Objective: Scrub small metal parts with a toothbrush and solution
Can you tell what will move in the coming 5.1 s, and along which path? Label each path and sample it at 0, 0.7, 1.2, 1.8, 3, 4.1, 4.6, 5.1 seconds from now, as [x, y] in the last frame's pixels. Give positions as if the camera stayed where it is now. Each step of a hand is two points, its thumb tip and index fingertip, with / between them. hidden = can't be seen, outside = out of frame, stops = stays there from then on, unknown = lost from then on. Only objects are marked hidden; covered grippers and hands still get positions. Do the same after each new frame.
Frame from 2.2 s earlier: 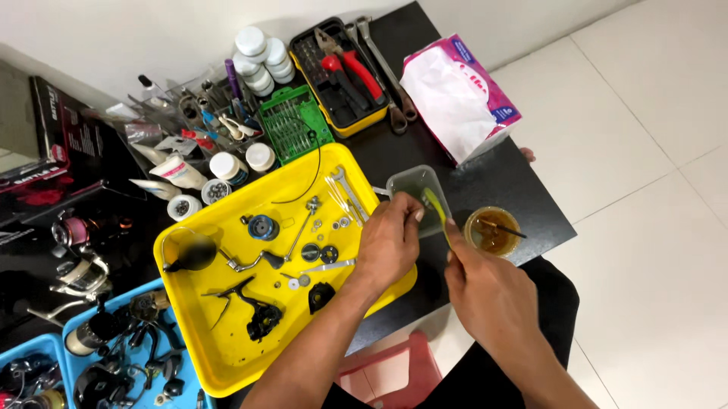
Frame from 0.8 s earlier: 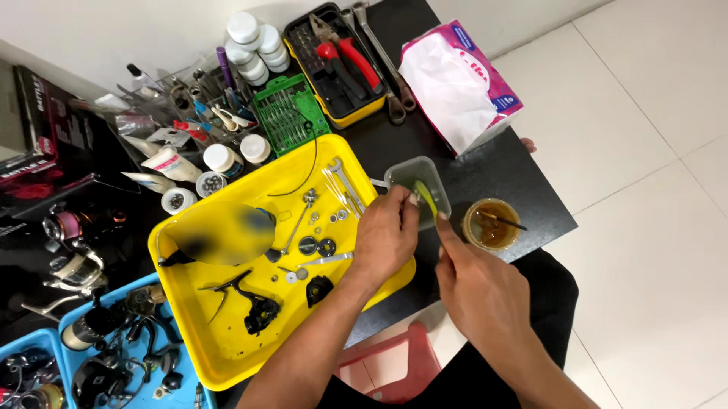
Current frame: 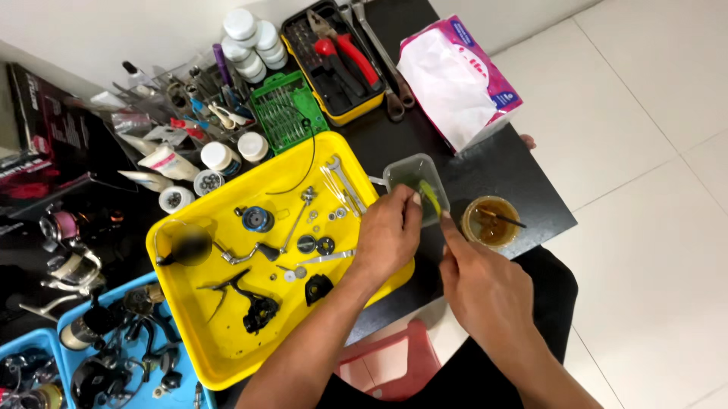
yellow-green toothbrush: [439, 212] [441, 228] [406, 253] [403, 249] [473, 218] [433, 166] [433, 165] [420, 250]
clear plastic tub of solution: [416, 187] [416, 187] [416, 187] [416, 187] [416, 187] [418, 192] [421, 192] [405, 277]
small metal reel part: [420, 197] [395, 236] [339, 308] [305, 255] hidden hidden hidden hidden
left hand: [416, 201]/[413, 206] [395, 235]/[396, 247] [330, 308]/[338, 306] [300, 250]/[301, 251] [407, 207]/[414, 210] [335, 226]/[333, 223] [349, 245]/[348, 239] [386, 291]/[381, 289]
right hand: [448, 255]/[441, 217] [450, 266]/[444, 226] [415, 291]/[412, 252] [414, 292]/[413, 251] [478, 261]/[479, 224] [436, 190]/[457, 195] [443, 187]/[460, 192] [437, 266]/[453, 267]

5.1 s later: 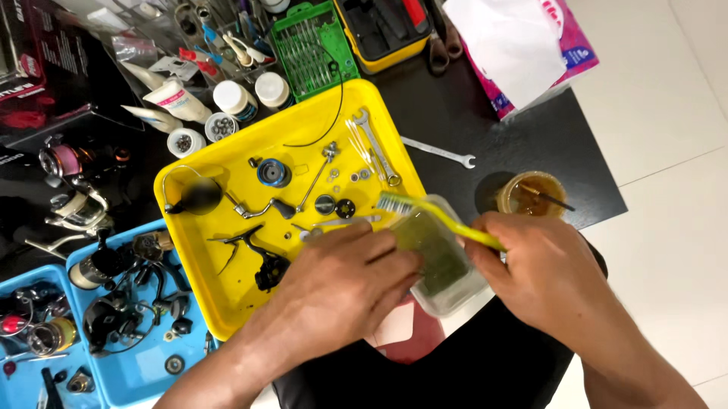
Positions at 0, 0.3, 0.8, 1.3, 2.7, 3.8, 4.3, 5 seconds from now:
yellow-green toothbrush: [453, 225] [430, 241] [416, 234] [412, 235] [429, 225] [449, 212] [446, 210] [478, 170]
clear plastic tub of solution: [438, 257] [425, 271] [405, 233] [403, 233] [426, 249] [437, 243] [438, 237] [457, 201]
left hand: [421, 273]/[414, 270] [437, 339]/[418, 310] [420, 286]/[428, 297] [420, 292]/[413, 297] [401, 315]/[418, 304] [425, 293]/[429, 298] [428, 286]/[431, 281] [443, 234]/[438, 225]
right hand: [469, 245]/[487, 248] [455, 265]/[470, 270] [453, 262]/[467, 269] [442, 261]/[457, 266] [449, 247]/[468, 258] [468, 233]/[469, 231] [467, 230]/[469, 230] [488, 199]/[493, 200]

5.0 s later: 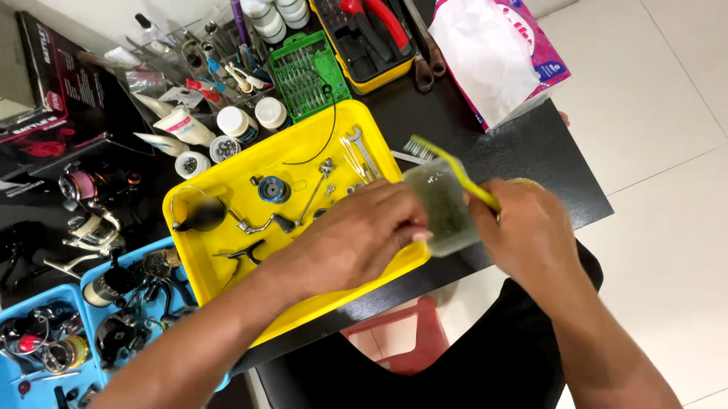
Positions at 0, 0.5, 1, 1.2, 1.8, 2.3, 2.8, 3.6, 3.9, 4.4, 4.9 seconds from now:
yellow-green toothbrush: [462, 176] [454, 142] [447, 153] [455, 151] [462, 196] [449, 194] [453, 204] [451, 208] stops
clear plastic tub of solution: [441, 206] [440, 161] [436, 169] stops
small metal reel part: hidden [423, 180] [421, 182] [408, 169] [411, 185] [414, 177] [426, 179] stops
left hand: [425, 233]/[421, 226] [420, 180]/[419, 181] [413, 184]/[422, 188] [402, 174]/[418, 188] [409, 188]/[415, 191] [410, 178]/[414, 192] [423, 182]/[420, 185] [427, 182]/[422, 190] stops
right hand: [473, 203]/[478, 204] [465, 164]/[477, 169] [458, 171]/[471, 177] [460, 176]/[477, 178] [483, 227]/[471, 198] [466, 223]/[458, 198] [465, 251]/[458, 209] [456, 256]/[451, 215] [461, 248]/[457, 210] [461, 249]/[455, 210] [460, 255]/[453, 211]

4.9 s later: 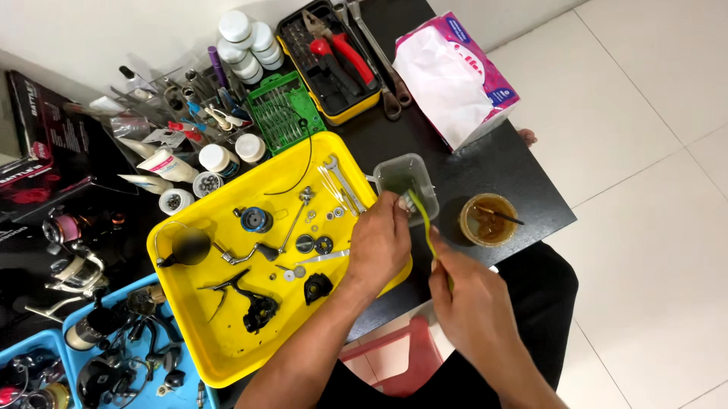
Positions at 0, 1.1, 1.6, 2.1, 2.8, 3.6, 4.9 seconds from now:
small metal reel part: [404, 202] [402, 210] [401, 207] [403, 211] [410, 214] [409, 213] [404, 220]
right hand: [437, 270]/[428, 230] [444, 275]/[435, 232] [440, 273]/[432, 231] [443, 276]/[435, 235] [443, 277]/[434, 237] [444, 271]/[433, 230] [455, 288]/[443, 242]

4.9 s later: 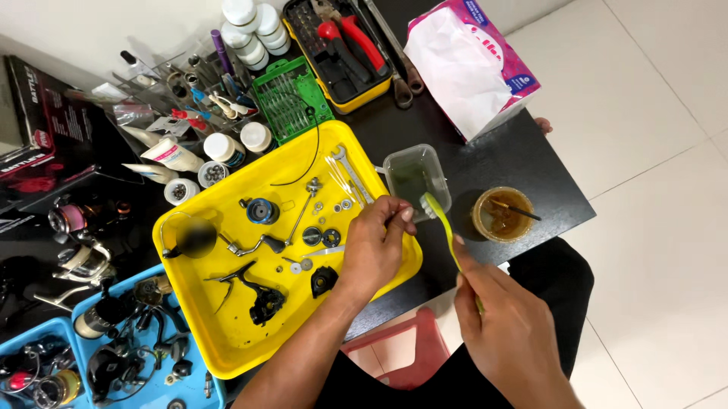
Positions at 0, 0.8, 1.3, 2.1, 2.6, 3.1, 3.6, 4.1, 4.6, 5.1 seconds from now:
yellow-green toothbrush: [448, 233] [441, 225] [439, 219] [435, 219] [432, 217] [433, 219] [437, 226] [438, 233] [442, 230] [447, 226]
small metal reel part: [412, 214] [410, 209] [416, 206] [414, 204] [412, 198] stops
right hand: [464, 286]/[453, 238] [455, 279]/[448, 232] [453, 270]/[445, 225] [450, 270]/[439, 226] [444, 268]/[436, 223] [444, 271]/[438, 226] [448, 281]/[442, 234] [453, 285]/[445, 240] [457, 285]/[449, 238] [462, 282]/[454, 234]

